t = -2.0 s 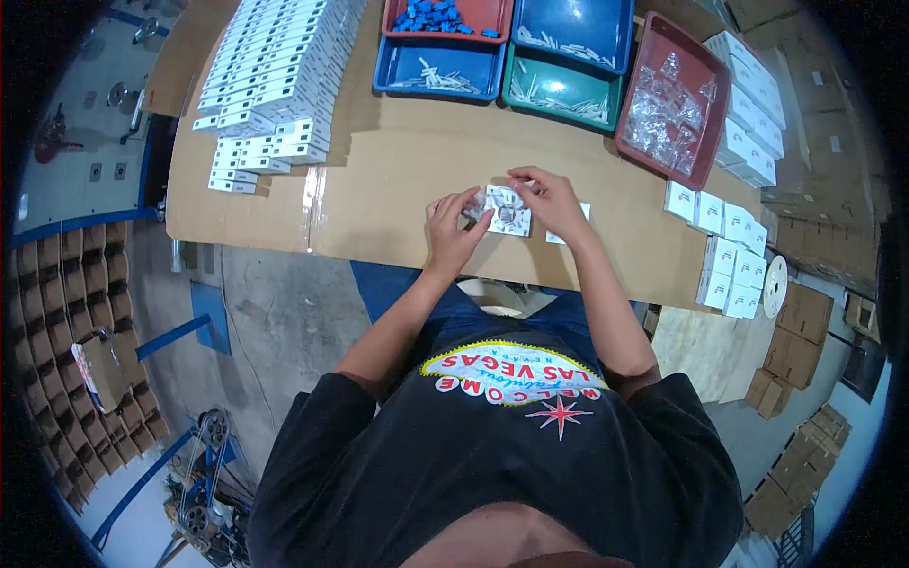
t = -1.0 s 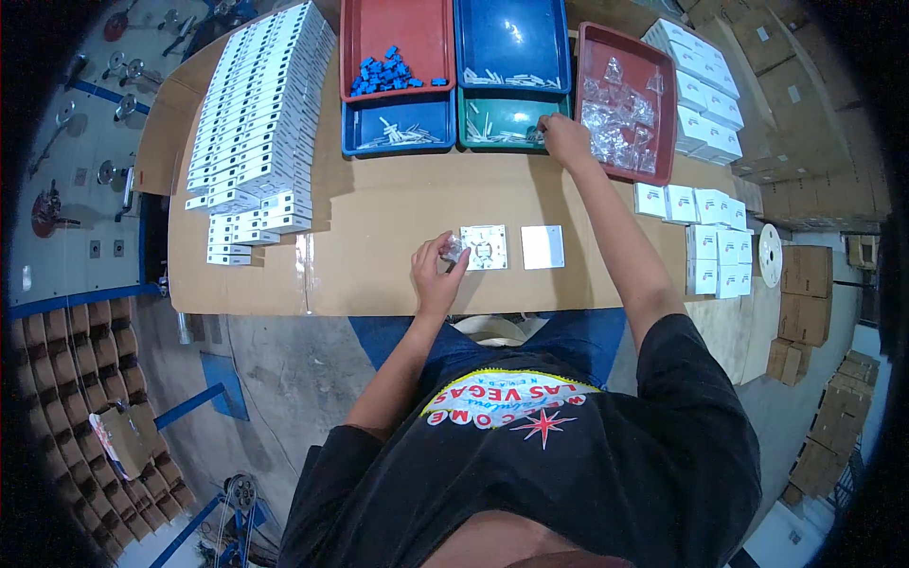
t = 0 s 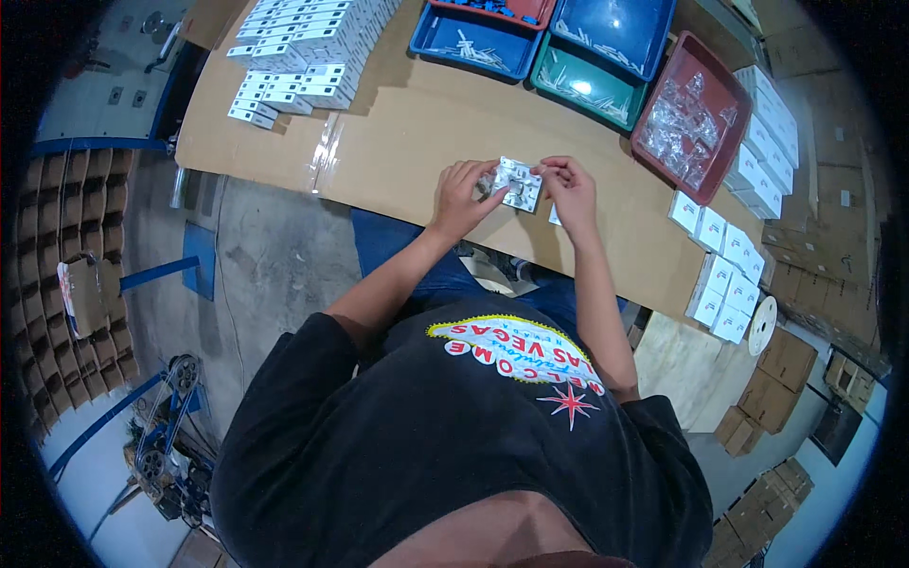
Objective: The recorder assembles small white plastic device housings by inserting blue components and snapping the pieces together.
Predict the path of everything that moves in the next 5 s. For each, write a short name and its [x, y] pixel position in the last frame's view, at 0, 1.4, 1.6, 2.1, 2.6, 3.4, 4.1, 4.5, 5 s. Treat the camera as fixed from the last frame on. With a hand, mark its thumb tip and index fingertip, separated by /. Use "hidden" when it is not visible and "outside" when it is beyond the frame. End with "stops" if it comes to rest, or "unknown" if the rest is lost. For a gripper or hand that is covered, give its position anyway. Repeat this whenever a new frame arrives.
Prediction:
small clear plastic parts bag: [487, 183] [531, 199] [536, 205] [540, 203] [544, 196] [544, 187] stops
thin white plastic sleeve: [544, 169] [557, 201] [561, 204] [564, 205] [565, 196] [565, 194] hidden hidden hidden
left hand: [503, 189]/[495, 163] [544, 211]/[542, 181] [538, 201]/[540, 194] [543, 206]/[543, 199] [539, 195]/[543, 192] [540, 186]/[546, 178] stops
right hand: [541, 169]/[541, 163] [550, 204]/[545, 202] [555, 207]/[552, 204] [560, 208]/[560, 207] [560, 200]/[561, 185] [559, 195]/[557, 188] stops

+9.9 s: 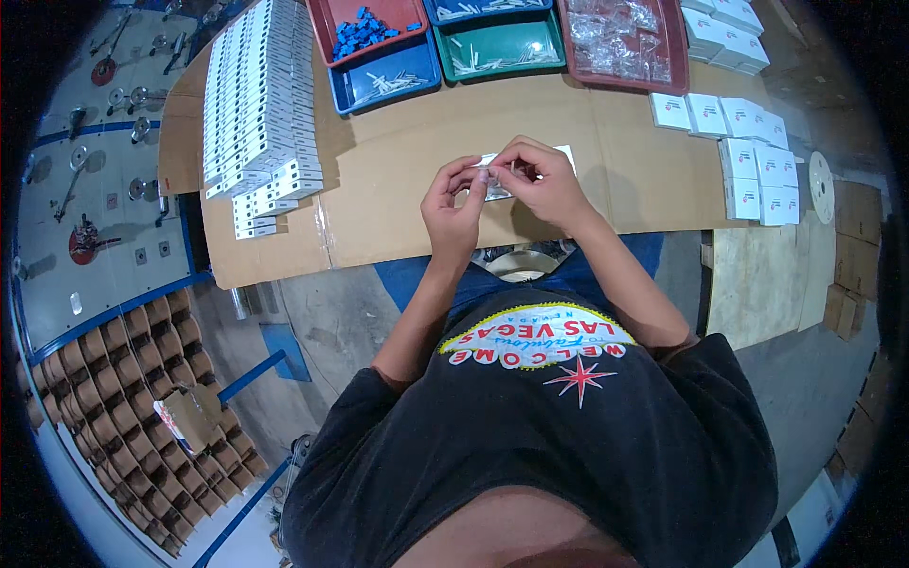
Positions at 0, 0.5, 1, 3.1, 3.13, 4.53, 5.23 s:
left hand: [482, 175]/[479, 163] [479, 166]/[479, 164] [487, 171]/[487, 171] [480, 189]/[479, 179] [480, 189]/[479, 179] [482, 192]/[480, 188] [482, 203]/[480, 193]
right hand: [495, 173]/[496, 168] [491, 171]/[489, 164] [505, 181]/[505, 179] [503, 185]/[500, 179] [502, 186]/[499, 179] [514, 192]/[510, 187] [513, 197]/[509, 184]

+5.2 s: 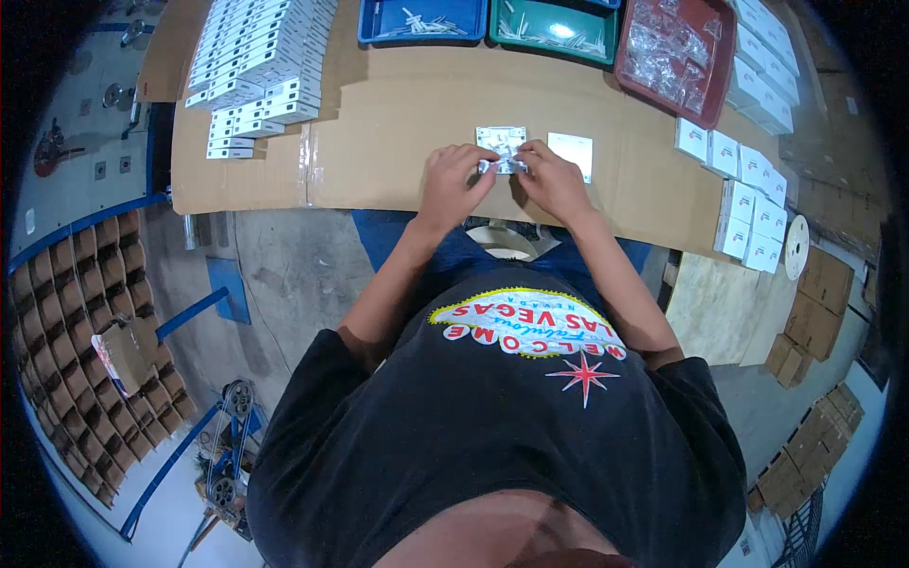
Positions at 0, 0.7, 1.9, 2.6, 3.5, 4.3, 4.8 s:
white housing cover with logo: [571, 156] [571, 156] [571, 156] [569, 159] [613, 128] stops
small clear plastic parts bag: [503, 162] [504, 152] [498, 150] [499, 149] [510, 155] [499, 144] [501, 146]
left hand: [493, 171]/[494, 160] [484, 180]/[470, 137] [497, 176]/[478, 126] [496, 175]/[467, 120] [471, 134]/[497, 110] [459, 118]/[502, 102] [462, 117]/[510, 107]
right hand: [521, 173]/[520, 159] [523, 170]/[520, 150] [510, 175]/[507, 154] [576, 162]/[597, 164] [655, 132]/[607, 105] [668, 131]/[608, 99] [669, 118]/[605, 87]

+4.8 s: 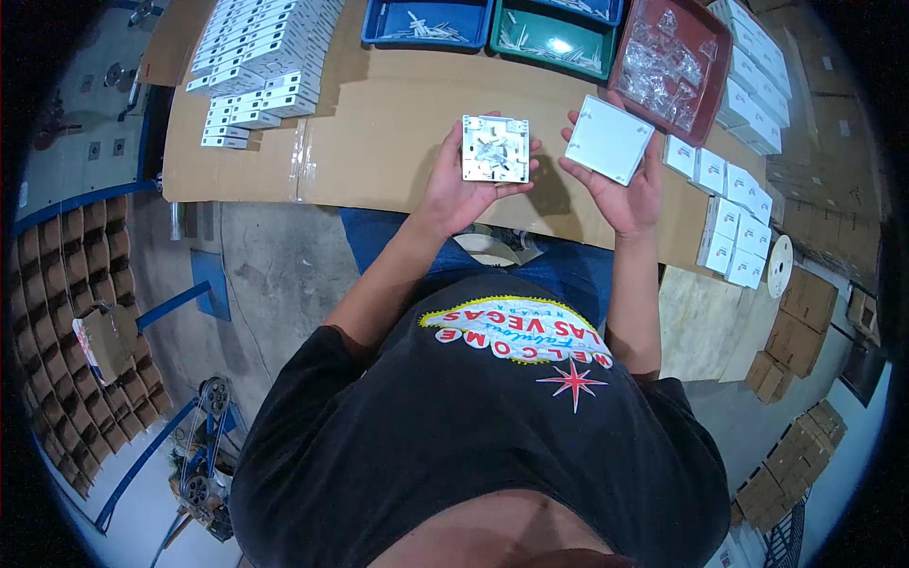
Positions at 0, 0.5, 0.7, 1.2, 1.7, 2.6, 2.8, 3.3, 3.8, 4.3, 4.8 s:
white plastic housing base: [496, 149] [493, 153] [488, 154] [486, 157] [486, 158] [504, 147] [507, 175] [504, 213] [525, 190] [526, 223] [526, 241]
white housing cover with logo: [609, 139] [527, 150] [513, 156] [508, 158] [507, 160] [505, 172] [504, 204] [503, 240] [519, 223] [521, 245] [524, 257]
left hand: [458, 121]/[505, 115] [465, 126]/[507, 120] [468, 128]/[507, 126] [475, 132]/[514, 131] [478, 132]/[515, 134] [495, 175]/[501, 154] [493, 213]/[502, 183] [502, 268]/[509, 232] [514, 261]/[520, 236] [514, 267]/[518, 248] [515, 271]/[520, 248]
right hand: [659, 132]/[599, 100] [509, 185]/[536, 112] [498, 194]/[517, 120] [493, 193]/[509, 123] [493, 194]/[506, 126] [530, 188]/[560, 134] [524, 233]/[526, 220] [518, 272]/[525, 266] [532, 262]/[528, 250] [528, 269]/[528, 237] [530, 268]/[526, 240]

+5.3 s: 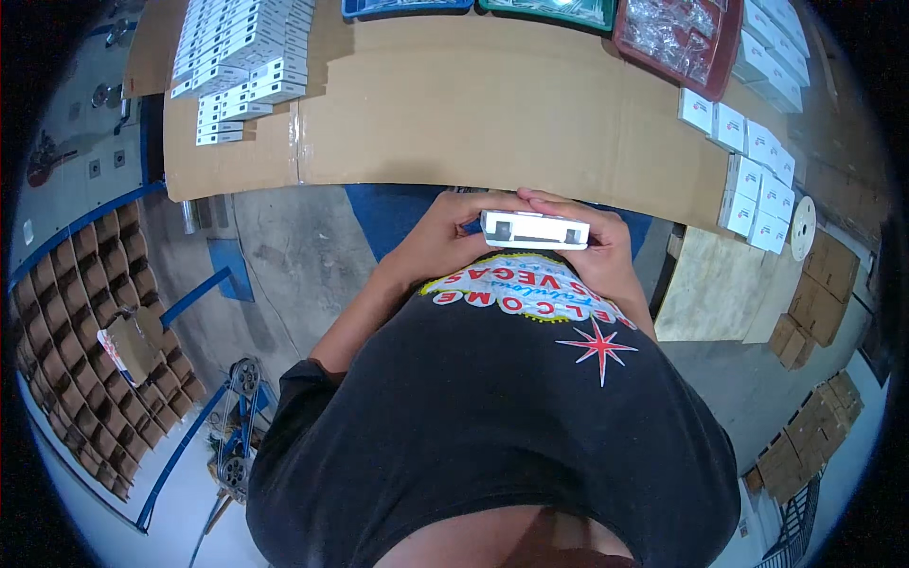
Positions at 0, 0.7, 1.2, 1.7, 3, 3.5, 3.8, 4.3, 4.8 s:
white plastic housing base: [535, 227] [536, 216] [537, 214] [536, 212] [525, 168] [521, 167] [523, 160] [539, 196] [553, 179]
white housing cover with logo: [535, 244] [535, 232] [536, 229] [536, 223] [523, 185] [521, 177] [523, 169] [551, 201] [575, 183]
left hand: [510, 241]/[530, 208] [515, 234]/[528, 196] [513, 230]/[524, 195] [516, 227]/[528, 196] [509, 176]/[515, 161] [512, 173]/[514, 158] [503, 159]/[512, 154] [514, 132]/[545, 155] [513, 139]/[551, 162]
right hand: [540, 240]/[530, 201] [538, 236]/[534, 203] [541, 235]/[540, 194] [540, 232]/[541, 190] [537, 183]/[535, 166] [549, 150]/[547, 138] [548, 135]/[538, 134] [590, 122]/[553, 165] [623, 111]/[577, 149]

